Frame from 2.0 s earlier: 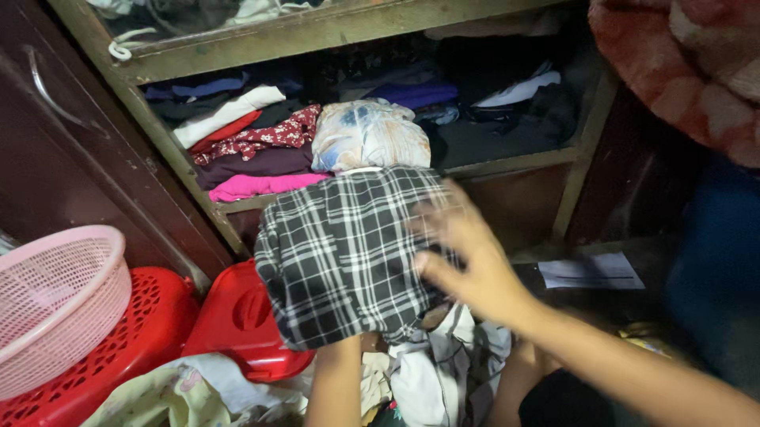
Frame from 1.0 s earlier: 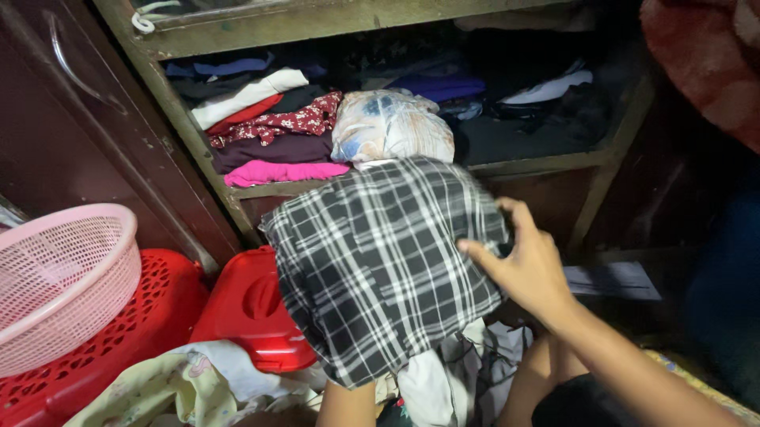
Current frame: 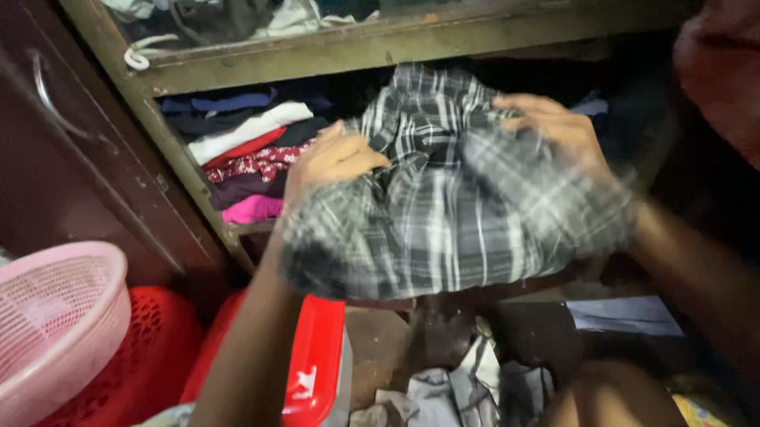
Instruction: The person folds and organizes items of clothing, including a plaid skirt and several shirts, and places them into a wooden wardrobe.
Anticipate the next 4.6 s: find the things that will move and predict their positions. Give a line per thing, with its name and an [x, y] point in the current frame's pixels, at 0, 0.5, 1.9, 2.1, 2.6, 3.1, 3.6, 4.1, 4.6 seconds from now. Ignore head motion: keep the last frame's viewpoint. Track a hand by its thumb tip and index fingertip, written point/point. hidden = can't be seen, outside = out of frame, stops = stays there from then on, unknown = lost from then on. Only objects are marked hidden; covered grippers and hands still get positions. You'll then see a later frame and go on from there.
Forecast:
black and white plaid skirt: [451, 202] [412, 137] [408, 161] [405, 162] [400, 164] [406, 158] [387, 148] stops
left hand: [368, 178]/[370, 161] [340, 116]/[350, 98] [351, 146]/[369, 115] [351, 143]/[363, 126] [342, 142]/[353, 128] [386, 138]/[377, 115] [286, 170]/[286, 146] [202, 295]/[229, 267] [30, 405]/[68, 363]
right hand: [511, 163]/[506, 130] [479, 90]/[454, 85] [406, 122]/[401, 122] [397, 130]/[389, 119] [402, 130]/[396, 116] [426, 139]/[415, 122] [510, 146]/[505, 127] [510, 164]/[506, 163] [295, 250]/[300, 225]

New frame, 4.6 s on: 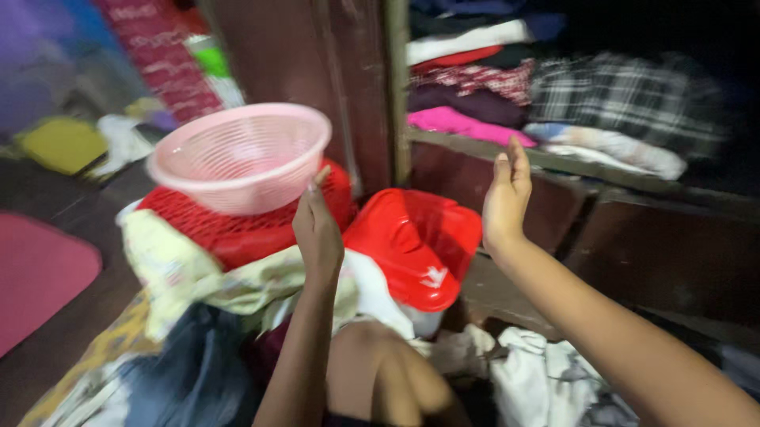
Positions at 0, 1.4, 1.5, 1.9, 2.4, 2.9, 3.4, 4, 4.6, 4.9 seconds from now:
maroon shirt: [268, 346] [245, 369] [241, 355] [345, 264] [709, 229] [631, 261] [645, 313] [612, 299] [601, 274] [596, 258]
left hand: [310, 189]/[325, 173] [284, 398]/[250, 331] [287, 392]/[258, 329] [296, 307]/[312, 290] [617, 121]/[647, 146] [578, 154]/[610, 186] [628, 295]/[586, 214] [561, 199]/[581, 207] [580, 164]/[578, 164] [530, 176]/[532, 173]
right hand: [505, 158]/[515, 137] [285, 331]/[277, 325] [285, 305]/[276, 296] [465, 120]/[456, 96] outside [651, 246]/[657, 230] [654, 188]/[629, 184] [666, 228]/[688, 182] [610, 203]/[587, 201] outside

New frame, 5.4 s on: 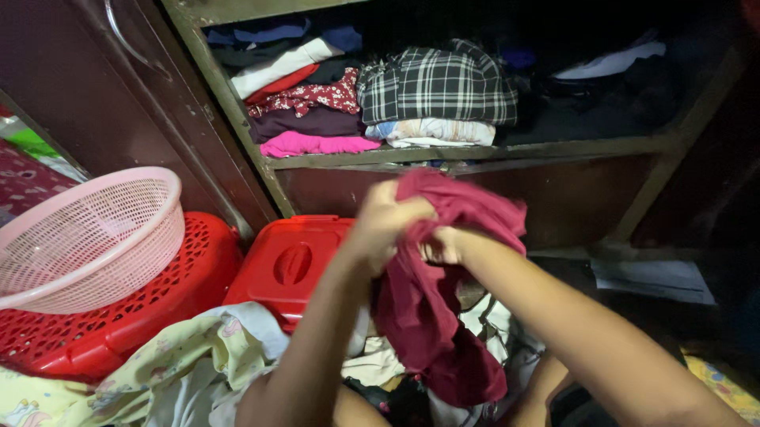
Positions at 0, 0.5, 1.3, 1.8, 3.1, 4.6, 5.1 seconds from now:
maroon shirt: [442, 279] [444, 275] [445, 266] [442, 279] [335, 246] [441, 370] [467, 395]
left hand: [428, 217]/[436, 202] [410, 199]/[422, 198] [409, 189]/[414, 198] [448, 196]/[415, 154] [282, 220]/[259, 165] [311, 351]/[326, 345] outside/[354, 420]
right hand: [416, 219]/[406, 226] [422, 200]/[408, 201] [419, 199]/[403, 203] [407, 235]/[391, 240] [338, 196]/[300, 221] [517, 315]/[515, 316] outside/[421, 408]

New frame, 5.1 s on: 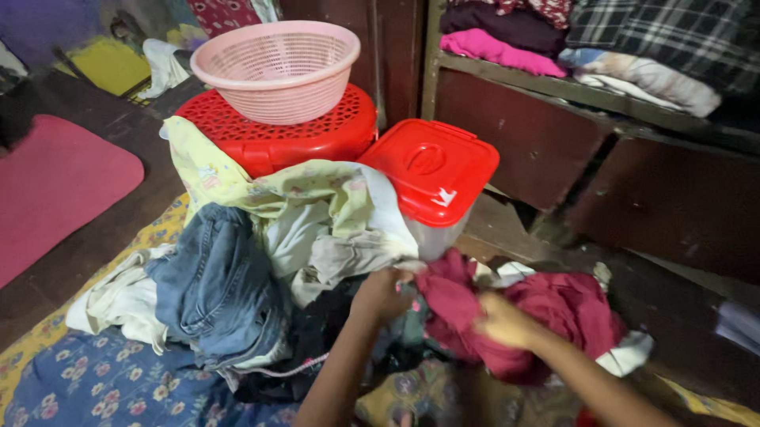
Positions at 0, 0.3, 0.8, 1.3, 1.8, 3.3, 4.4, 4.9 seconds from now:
maroon shirt: [522, 318] [513, 328] [519, 318] [464, 345] stops
white garment with black stitching: [617, 352] [617, 352] [617, 352] [565, 319] [541, 256] [253, 263] [274, 235] [231, 196]
blue jeans: [220, 285] [220, 285] [220, 285] [159, 271] [166, 278] [170, 297] [169, 302] [150, 283]
pale yellow printed cloth: [285, 190] [285, 190] [285, 190] [243, 187] [251, 180] [240, 188] [244, 184] [210, 152]
dark cherry-print garment: [332, 338] [339, 334] [345, 324] [255, 303] [276, 300] [274, 378] [302, 339] [293, 298]
plain white garment: [122, 299] [122, 299] [122, 299] [122, 299] [122, 299] [122, 299] [73, 323] [73, 333]
light grey garment: [327, 251] [327, 251] [327, 251] [233, 227] [246, 222] hidden hidden hidden
blue floral cloth: [113, 385] [113, 385] [113, 385] [113, 385] [113, 385] outside hidden hidden
left hand: [427, 307]/[420, 284] [440, 337]/[444, 294] [395, 295]/[409, 274] [279, 281]/[279, 271] [324, 286]/[320, 261] [104, 418]/outside [318, 344]/[294, 294] [303, 284]/[266, 242]
right hand: [476, 326]/[474, 308] [452, 312]/[470, 321] [465, 317]/[452, 291] [520, 293]/[521, 284] [540, 233]/[544, 229] outside [329, 330]/[321, 291] [304, 276]/[297, 243]

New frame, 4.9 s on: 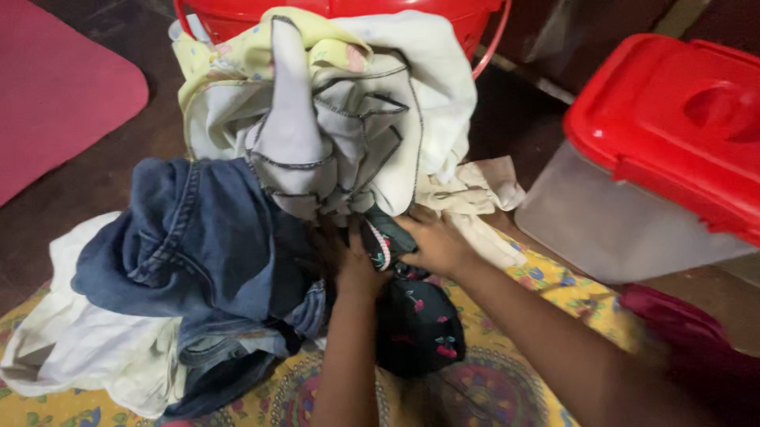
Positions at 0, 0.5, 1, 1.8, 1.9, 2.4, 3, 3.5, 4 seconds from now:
maroon shirt: [695, 344] outside outside [529, 394] [522, 380] [579, 397] outside outside outside
white garment with black stitching: [332, 136] [354, 157] stops
blue jeans: [202, 255] [219, 279] stops
dark cherry-print garment: [410, 302] [420, 344] stops
plain white garment: [89, 326] [81, 357] stops
left hand: [397, 272]/[353, 209] [534, 404]/[487, 309] [471, 396]/[457, 354] outside outside outside outside/[435, 419] outside outside/[334, 399]
right hand: [401, 261]/[393, 214] [634, 331]/[650, 304] [756, 292]/[712, 294] outside outside [582, 382]/[573, 369] outside [634, 414]/[715, 381] outside

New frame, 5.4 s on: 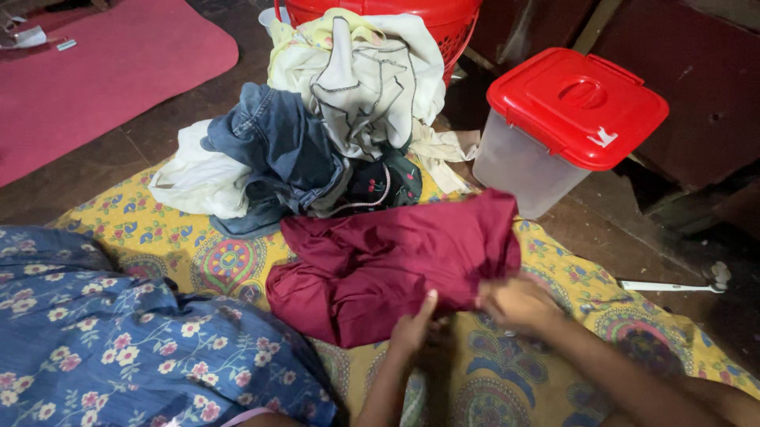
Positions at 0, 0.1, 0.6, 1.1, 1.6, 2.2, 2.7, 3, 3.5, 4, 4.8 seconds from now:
maroon shirt: [398, 263] [405, 275] [412, 300] [431, 272] [442, 267] [499, 175] [539, 146] [492, 256] [509, 266] [562, 259] [631, 170]
left hand: [429, 296]/[434, 329] [413, 303]/[408, 322] [345, 278]/[380, 281] [327, 247]/[330, 239] [304, 216]/[308, 229] [351, 39]/[367, 49] [368, 139]/[363, 153] [369, 263]/[356, 259] [372, 259]/[374, 243] [369, 191]/[369, 199] [374, 98]/[374, 112]
right hand: [481, 305]/[488, 302] [476, 334]/[496, 335] [426, 250]/[428, 251] [511, 244]/[513, 247] [593, 222]/[582, 212] [683, 149]/[678, 126] [749, 183]/[739, 177] [614, 327]/[625, 315] [651, 356]/[637, 306] outside outside

